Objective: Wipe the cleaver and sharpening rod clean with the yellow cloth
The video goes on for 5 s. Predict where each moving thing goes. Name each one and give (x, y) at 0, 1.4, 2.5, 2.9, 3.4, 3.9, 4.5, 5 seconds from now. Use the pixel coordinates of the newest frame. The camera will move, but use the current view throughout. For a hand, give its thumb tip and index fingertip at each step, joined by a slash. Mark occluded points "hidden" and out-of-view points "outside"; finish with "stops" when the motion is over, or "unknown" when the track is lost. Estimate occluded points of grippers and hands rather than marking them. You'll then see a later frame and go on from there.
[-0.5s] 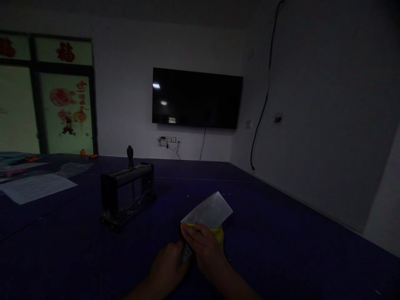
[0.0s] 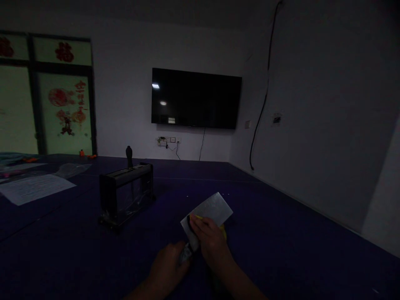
steel cleaver: (205, 213) (202, 230) (211, 219) (210, 219) (205, 216) (195, 213) (187, 212) (187, 212)
yellow and grey cloth: (222, 235) (223, 244) (220, 239) (219, 237) stops
left hand: (186, 260)/(187, 258) (189, 263)/(190, 259) (187, 261)/(188, 260) (186, 261)/(188, 257) (185, 259)/(187, 254) (184, 251)/(186, 248) (183, 246)/(184, 249) (183, 247)/(184, 250)
right hand: (199, 233)/(188, 220) (230, 216)/(220, 198) unknown

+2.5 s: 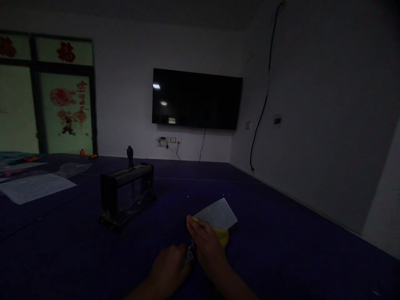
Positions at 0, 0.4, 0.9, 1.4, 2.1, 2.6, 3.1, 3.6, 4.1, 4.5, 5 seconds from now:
steel cleaver: (211, 219) (210, 219) (205, 216) (196, 214) (187, 213) (187, 213) (190, 214) (197, 218) (199, 220) (200, 221) (202, 229)
left hand: (187, 262)/(187, 260) (186, 261)/(188, 258) (184, 259)/(187, 255) (183, 251)/(186, 249) (183, 247)/(184, 249) (183, 247)/(184, 251) (188, 248)/(187, 250) (188, 254)/(189, 254) (188, 256)/(189, 254) (189, 257)/(190, 255) (183, 260)/(186, 255)

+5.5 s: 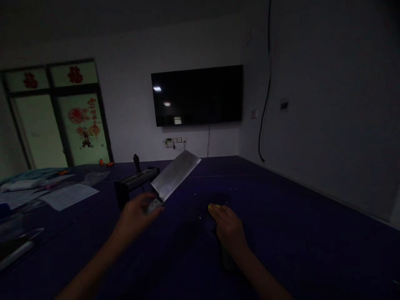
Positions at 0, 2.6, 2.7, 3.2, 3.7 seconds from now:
steel cleaver: (173, 178) (128, 161) (128, 162) (129, 161) (136, 167)
yellow and grey cloth: (223, 243) (230, 229) stops
left hand: (163, 206)/(159, 197) (137, 138)/(129, 129) (137, 137)/(129, 128) (137, 136)/(130, 126) (142, 148)/(137, 141)
right hand: (220, 217)/(207, 209) (207, 231)/(199, 232) stops

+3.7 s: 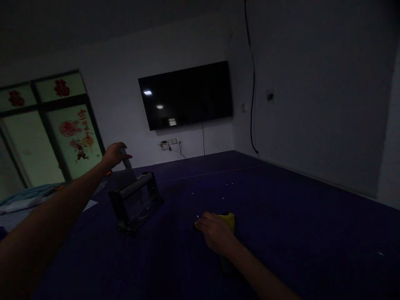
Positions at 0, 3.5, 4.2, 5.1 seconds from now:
yellow and grey cloth: (227, 223) (197, 232) (195, 223) (189, 230)
sharpening rod with black handle: hidden (170, 181) (208, 206) (200, 215)
left hand: (132, 155)/(127, 149) (170, 220)/(178, 215) (205, 258)/(208, 250) (199, 238)/(201, 253)
right hand: (204, 231)/(196, 231) (198, 223)/(194, 224) (205, 206)/(203, 213) (200, 222)/(196, 227)

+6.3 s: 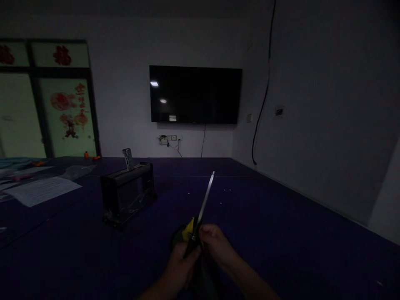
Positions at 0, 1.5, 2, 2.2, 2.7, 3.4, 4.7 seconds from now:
left hand: (201, 245)/(200, 258) (200, 246)/(199, 263) (198, 245)/(199, 259) (199, 247)/(197, 265) (198, 248)/(198, 266) (200, 249)/(201, 258) (203, 252)/(201, 269)
right hand: (196, 231)/(192, 240) (194, 233)/(188, 234) (194, 231)/(191, 236) (194, 234)/(188, 235) (193, 231)/(186, 233) (197, 222)/(191, 228) (201, 220)/(195, 220)

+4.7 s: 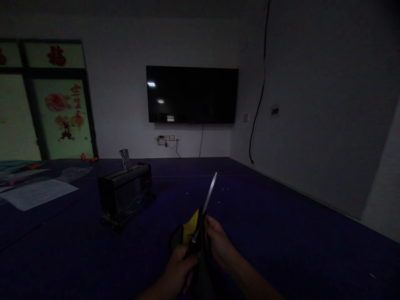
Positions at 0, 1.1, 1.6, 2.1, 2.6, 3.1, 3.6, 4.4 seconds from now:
left hand: (202, 251)/(201, 268) (201, 249)/(202, 258) (204, 257)/(201, 267) (201, 253)/(198, 270) (200, 255)/(195, 281) (200, 263)/(193, 282) (203, 261)/(193, 278) (200, 259)/(192, 280)
right hand: (200, 219)/(194, 219) (192, 234)/(190, 230) (205, 216)/(202, 214) (202, 218)/(199, 215) (198, 243)/(191, 229) (201, 251)/(192, 232) (204, 226)/(201, 217) (201, 232)/(197, 220)

